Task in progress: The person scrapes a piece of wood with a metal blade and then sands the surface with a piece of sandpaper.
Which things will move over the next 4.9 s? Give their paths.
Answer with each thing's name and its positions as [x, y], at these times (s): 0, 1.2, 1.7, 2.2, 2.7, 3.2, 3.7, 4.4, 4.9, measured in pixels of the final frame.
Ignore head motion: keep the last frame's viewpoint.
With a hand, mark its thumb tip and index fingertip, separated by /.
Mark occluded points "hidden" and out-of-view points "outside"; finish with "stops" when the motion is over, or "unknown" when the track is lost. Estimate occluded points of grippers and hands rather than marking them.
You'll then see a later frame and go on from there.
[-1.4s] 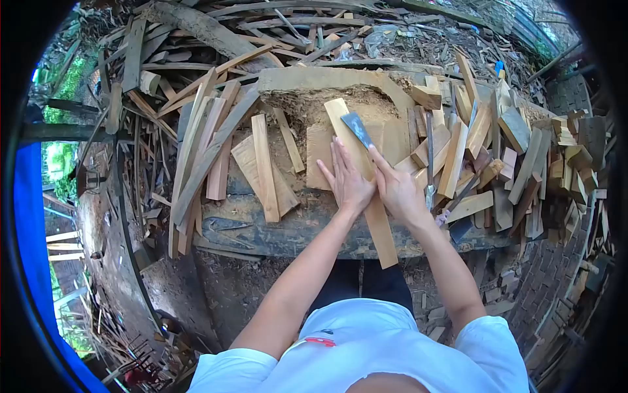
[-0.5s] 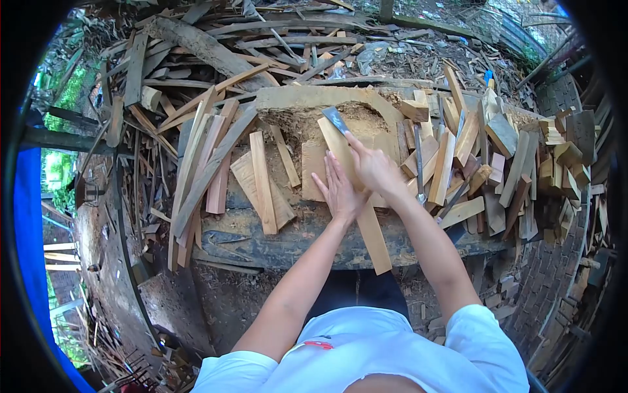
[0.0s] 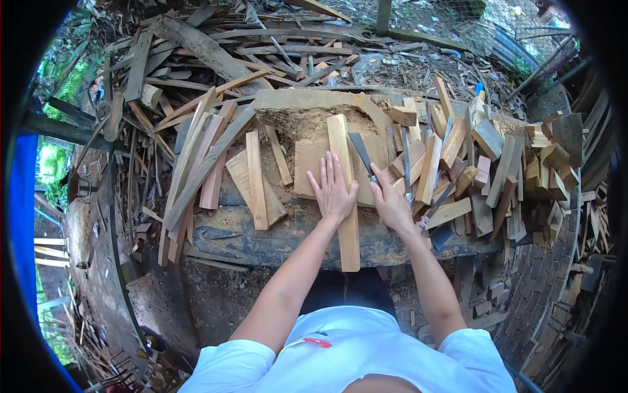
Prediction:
metal scraper blade: [363, 157] [341, 138] [348, 157] [346, 155] [339, 132] [337, 126] [354, 157] [353, 170] [346, 154]
right hand: [373, 184]/[373, 163] [353, 165]/[351, 145] [359, 188]/[357, 167] [358, 185]/[356, 164] [350, 160]/[349, 141] [348, 144]/[346, 132] [365, 184]/[361, 166] [359, 205]/[361, 182] [355, 192]/[354, 169]

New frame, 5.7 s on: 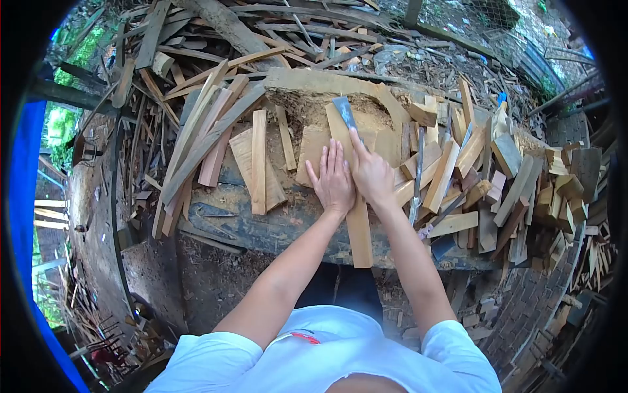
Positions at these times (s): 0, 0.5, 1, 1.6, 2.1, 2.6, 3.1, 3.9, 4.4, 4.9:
metal scraper blade: [348, 118] [347, 119] [348, 125] [352, 149] [356, 150] [358, 153] [357, 162] [357, 147] [348, 122] [348, 121]
right hand: [356, 153]/[356, 131] [357, 156]/[354, 132] [358, 167]/[354, 141] [364, 192]/[360, 164] [365, 192]/[364, 166] [366, 195]/[363, 168] [365, 205]/[366, 178] [367, 176]/[369, 159] [360, 148]/[360, 133] [359, 141]/[362, 126]

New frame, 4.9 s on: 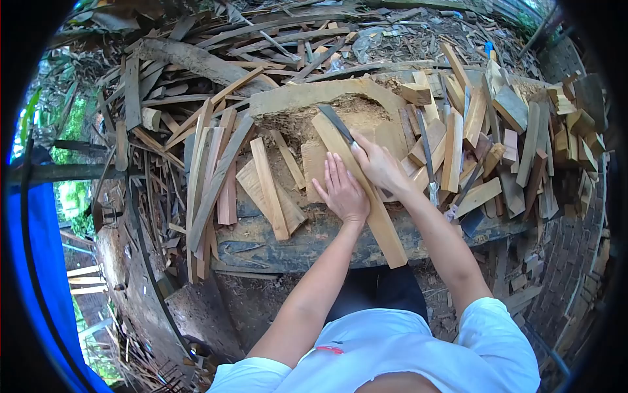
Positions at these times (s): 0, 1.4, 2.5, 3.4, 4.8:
long pale wooden plank: [361, 187] [363, 190] [363, 188] [327, 254] [309, 256]
metal scraper blade: [339, 128] [428, 121] [467, 116] stops
dark sandpaper piece: [471, 222] [471, 222] [485, 207] [346, 238] [345, 153]
left hand: [347, 173]/[334, 154] [346, 172]/[333, 152] [383, 238]/[377, 230] [327, 304]/[321, 279] [308, 317]/[284, 282]
right hand: [356, 146]/[356, 129] [426, 144]/[436, 132] [487, 208]/[490, 203] [360, 243]/[358, 241] [344, 164]/[337, 154]

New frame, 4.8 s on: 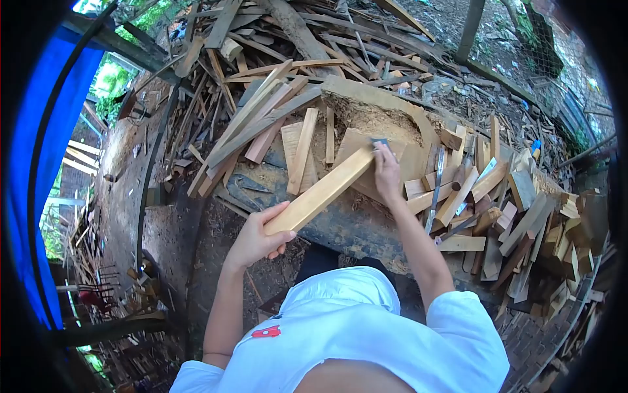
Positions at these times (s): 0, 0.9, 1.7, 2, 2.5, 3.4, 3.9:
long pale wooden plank: [322, 191] [329, 198] [328, 200] [329, 199] [330, 198] stops
dark sandpaper piece: [380, 144] [365, 157] [377, 147] [368, 155] [381, 146] [371, 166] [370, 165]
left hand: [295, 236]/[290, 205] [308, 249]/[299, 212] [307, 247]/[299, 211] [306, 249]/[298, 213] [306, 249]/[296, 215] [308, 248]/[299, 212] [310, 253]/[301, 219]
right hand: [374, 153]/[373, 145] [367, 167]/[366, 157] [368, 156]/[371, 150] [365, 164]/[367, 155] [374, 149]/[376, 146] [362, 176]/[367, 164] [364, 175]/[368, 165]

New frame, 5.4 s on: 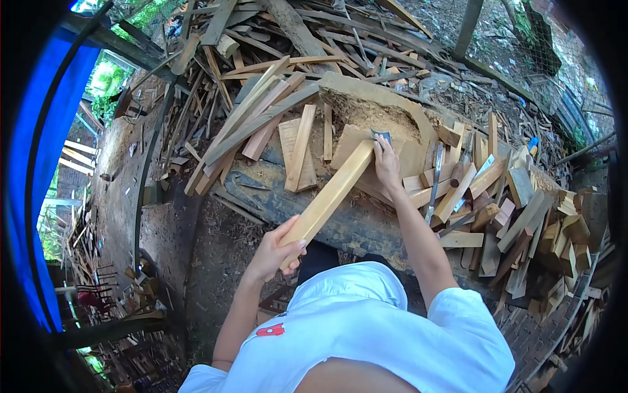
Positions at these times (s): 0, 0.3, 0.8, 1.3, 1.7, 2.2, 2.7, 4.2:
dark sandpaper piece: [382, 139] [367, 150] [355, 154] [356, 142] [350, 154] [350, 167] [357, 162] [364, 155]
left hand: [304, 243]/[297, 217] [303, 243]/[304, 221] [299, 240]/[305, 223] [289, 234]/[302, 225] [289, 234]/[301, 222] [299, 237]/[298, 216] [304, 246]/[295, 212] [306, 246]/[298, 209]
right hand: [375, 142]/[377, 134] [359, 165]/[364, 151] [350, 169]/[353, 154] [352, 156]/[354, 144] [346, 163]/[349, 149] [348, 185]/[347, 170] [356, 180]/[357, 164] [361, 167]/[362, 155]

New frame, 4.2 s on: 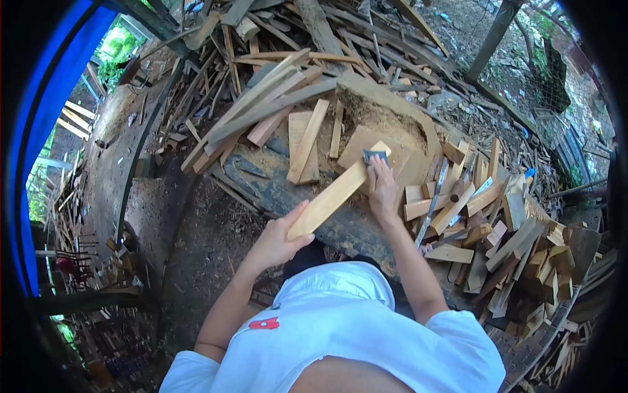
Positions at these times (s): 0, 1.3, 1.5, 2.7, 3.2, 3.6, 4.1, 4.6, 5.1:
dark sandpaper piece: [375, 157] [382, 151] [379, 153] [378, 138] [388, 131] [382, 145] [354, 175] [353, 168] [365, 150]
left hand: [309, 238]/[305, 200] [320, 234]/[314, 203] [313, 226]/[313, 205] [308, 214]/[317, 200] [312, 214]/[318, 199] [314, 215]/[314, 196] [315, 222]/[316, 197] [313, 222]/[314, 199] [319, 239]/[313, 198]
right hand: [370, 168]/[372, 157] [374, 161]/[380, 153] [371, 163]/[377, 152] [369, 148]/[374, 147] [378, 136]/[384, 134] [374, 155]/[377, 148] [348, 196]/[353, 180] [352, 189]/[356, 172] [360, 166]/[365, 151]

